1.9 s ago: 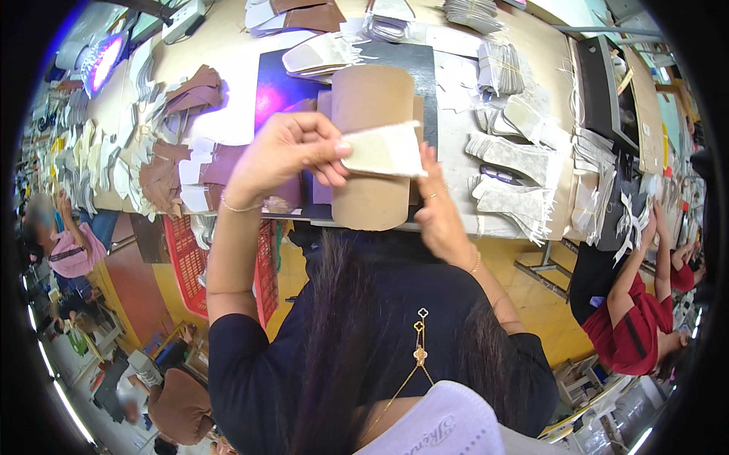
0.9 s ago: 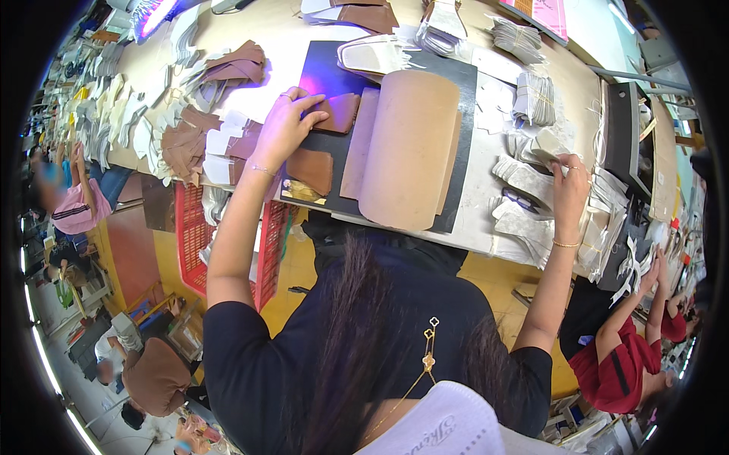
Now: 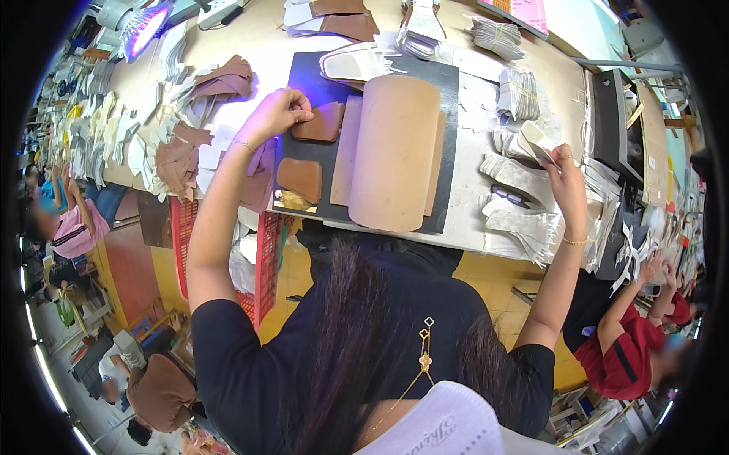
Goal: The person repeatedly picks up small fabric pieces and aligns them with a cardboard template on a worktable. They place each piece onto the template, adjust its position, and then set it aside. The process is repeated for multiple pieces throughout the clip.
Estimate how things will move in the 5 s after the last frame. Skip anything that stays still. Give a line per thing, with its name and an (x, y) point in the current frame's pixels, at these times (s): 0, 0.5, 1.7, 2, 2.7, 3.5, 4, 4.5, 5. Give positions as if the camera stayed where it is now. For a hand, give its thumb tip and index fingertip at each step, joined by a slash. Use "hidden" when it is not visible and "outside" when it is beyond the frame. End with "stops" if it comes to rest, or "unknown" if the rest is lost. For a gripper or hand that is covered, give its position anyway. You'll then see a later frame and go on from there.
cream fabric piece: (538, 141) (554, 148) (402, 175) (401, 175) (402, 174) (386, 169) (364, 56) (353, 66) (355, 62)
brown leather piece: (319, 121) (301, 140) (379, 153) (378, 153) hidden hidden hidden hidden hidden
left hand: (308, 117)/(304, 112) (287, 141)/(283, 139) (374, 129)/(371, 155) (372, 131)/(371, 154) (370, 162)/(363, 159) (344, 153)/(339, 144) (318, 59)/(316, 56) (326, 63)/(323, 64) (307, 108)/(302, 98)
right hand: (548, 161)/(556, 157) (558, 153)/(560, 155) (420, 160)/(424, 161) (419, 160)/(423, 160) (421, 160)/(441, 142) (385, 197)/(405, 134) (546, 156)/(554, 140) (542, 152)/(554, 140) (545, 150)/(554, 144)

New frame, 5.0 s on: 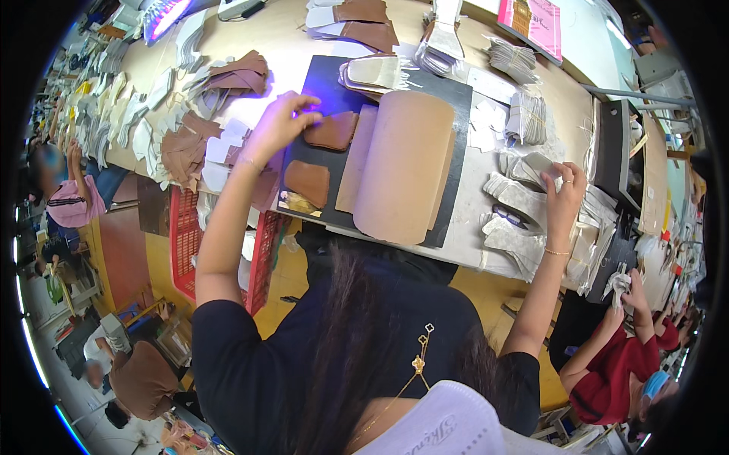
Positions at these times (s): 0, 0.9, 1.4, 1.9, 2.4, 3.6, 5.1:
cream fabric piece: (542, 166) (531, 166) (539, 157) (518, 160) (480, 179) (415, 179) (397, 89)
brown leather piece: (331, 130) (331, 130) (304, 124) (400, 178) (403, 172) (400, 195) hidden
left hand: (321, 112)/(316, 102) (309, 128)/(309, 120) (284, 115)/(285, 114) (377, 144)/(373, 138) (372, 163)/(368, 155) (388, 152)/(382, 170) (353, 93)/(352, 95)
right hand: (548, 174)/(557, 168) (540, 177)/(544, 173) (543, 169)/(547, 159) (528, 172)/(533, 162) (507, 183)/(503, 178) (441, 171)/(444, 172) (504, 183)/(517, 159)

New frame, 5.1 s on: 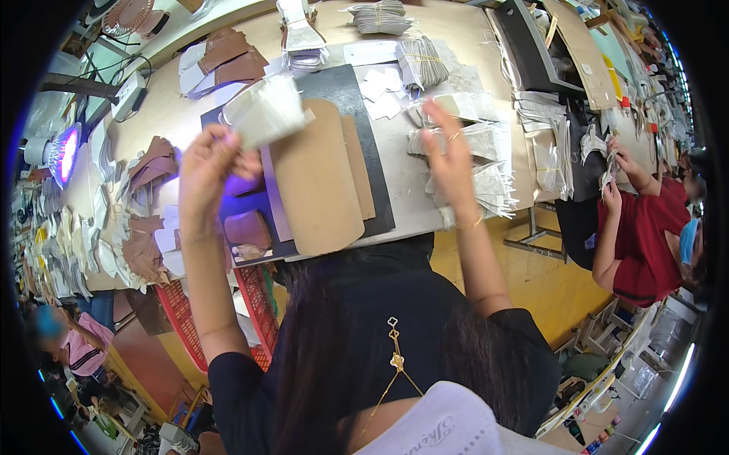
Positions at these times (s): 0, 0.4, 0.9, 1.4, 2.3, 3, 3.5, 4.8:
cream fabric piece: (269, 111) (251, 112) stops
cream fabric piece: (465, 107) (465, 107) (454, 108) (470, 98) (467, 104) (452, 106) (447, 101) (308, 203)
brown leather piece: (247, 230) (247, 230) (247, 230) (247, 230) (247, 230) (253, 229) (239, 220) (305, 216)
left hand: (235, 138)/(237, 139) (217, 142)/(211, 151) (243, 228)/(238, 212) (244, 227)/(239, 215) (245, 230)/(248, 213) (245, 233)/(240, 227) (238, 217)/(235, 213) (294, 182)/(299, 192)
right hand: (422, 137)/(424, 107) (463, 102)/(473, 84) (472, 101)/(476, 98) (490, 97)/(492, 94) (489, 101)/(491, 97) (476, 101)/(479, 96) (468, 95)/(470, 89) (334, 178)/(340, 169)

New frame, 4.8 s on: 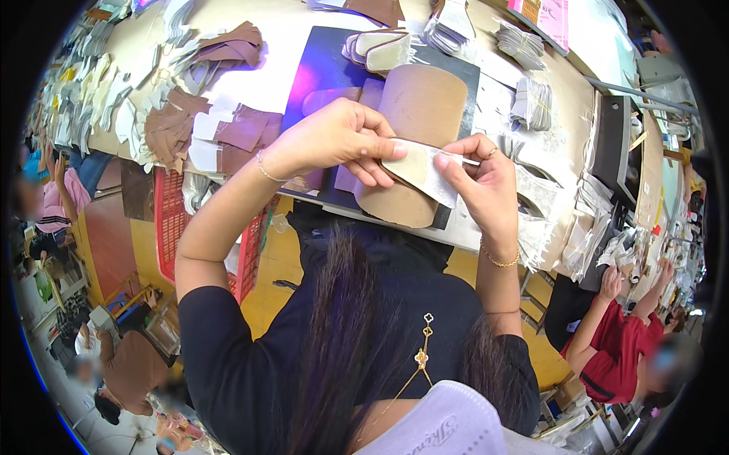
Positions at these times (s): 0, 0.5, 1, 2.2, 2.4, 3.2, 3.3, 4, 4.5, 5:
cream fabric piece: (421, 169) (419, 168) (414, 166) (392, 64) (397, 70) hidden hidden hidden hidden hidden
stack of cream and brown pieces: (377, 50) (377, 50) (377, 50) (383, 54) (387, 54) (378, 52) (352, 34) (317, 16) (369, 16) (336, 21)
left hand: (404, 141)/(394, 152) (395, 152)/(383, 152) (397, 152)/(385, 155) (358, 55)/(364, 39) (365, 61)/(372, 30) (360, 73)/(368, 35) (344, 69)/(342, 31) (328, 17)/(309, 18) (364, 12)/(356, 1) (335, 21)/(348, 20)
right hand: (439, 159)/(444, 154) (448, 171)/(474, 126) (429, 197)/(451, 125) (398, 74)/(371, 36) (400, 74)/(386, 40) (413, 27)/outside (400, 25)/outside outside (373, 4)/outside (446, 5)/(463, 19)

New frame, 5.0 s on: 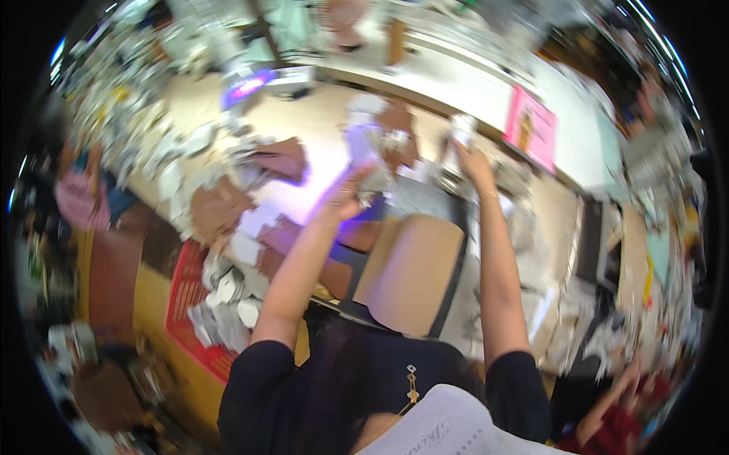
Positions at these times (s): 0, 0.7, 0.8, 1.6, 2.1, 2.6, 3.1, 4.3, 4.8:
stack of cream and brown pieces: (369, 162) (417, 141) (412, 140) (317, 227) (292, 226) hidden hidden (307, 231) (323, 225)
rubber-banded bundle of fabric pieces: (457, 154) (448, 127) (442, 126) (343, 201) (332, 226) (313, 224) (318, 225) (341, 229) (357, 222)
left hand: (369, 163)/(378, 159) (426, 150)/(418, 128) (422, 155)/(425, 135) (300, 228)/(344, 189) (309, 229)/(353, 207) (304, 229)/(343, 209) (308, 226)/(348, 209) (304, 243)/(359, 206) (305, 246)/(381, 192)
right hand: (455, 141)/(468, 151) (456, 124)/(465, 125) (449, 124)/(458, 123) (510, 199)/(512, 192) (511, 221)/(513, 215) (491, 216)/(488, 212) (512, 208)/(532, 191) (530, 229)/(530, 230) (491, 207)/(490, 199)

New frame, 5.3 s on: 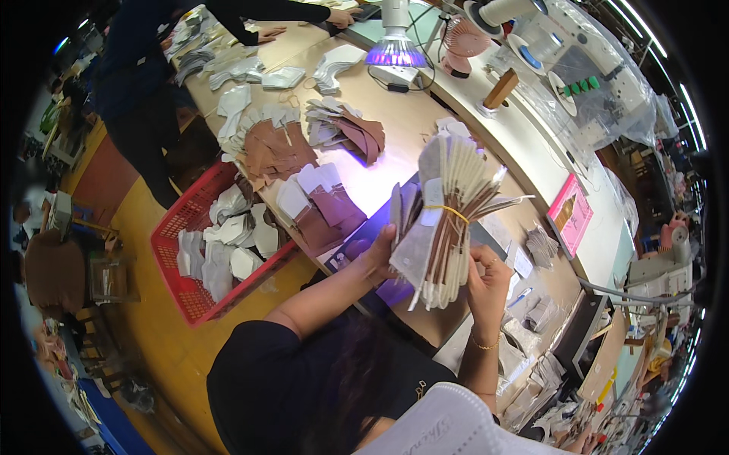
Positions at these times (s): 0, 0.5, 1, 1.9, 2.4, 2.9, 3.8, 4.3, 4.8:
stack of cream and brown pieces: (403, 208) (405, 209) (399, 208) (419, 285) (409, 300) (367, 220) hidden hidden (399, 217)
rubber-banded bundle of fabric pieces: (447, 216) (449, 220) (437, 222) (433, 341) (429, 357) (404, 243) (365, 231) (408, 285) (437, 245)
yellow rubber band: hidden (488, 262) (518, 246) (509, 302) (394, 245) (473, 268) (444, 256) (530, 282) (440, 246)
left hand: (387, 225)/(443, 219) (387, 222)/(442, 211) (408, 207)/(457, 224) (390, 309)/(439, 297) (369, 325)/(434, 298) (356, 276)/(416, 244) (363, 273)/(417, 233) (391, 249)/(444, 208) (401, 247)/(460, 211)
right hand: (462, 255)/(461, 254) (512, 264)/(494, 270) (500, 258)/(518, 218) (461, 355)/(510, 252) (428, 217)/(414, 224) (521, 299)/(518, 299) (544, 300)/(535, 311) (570, 281)/(563, 224) (475, 284)/(510, 211)

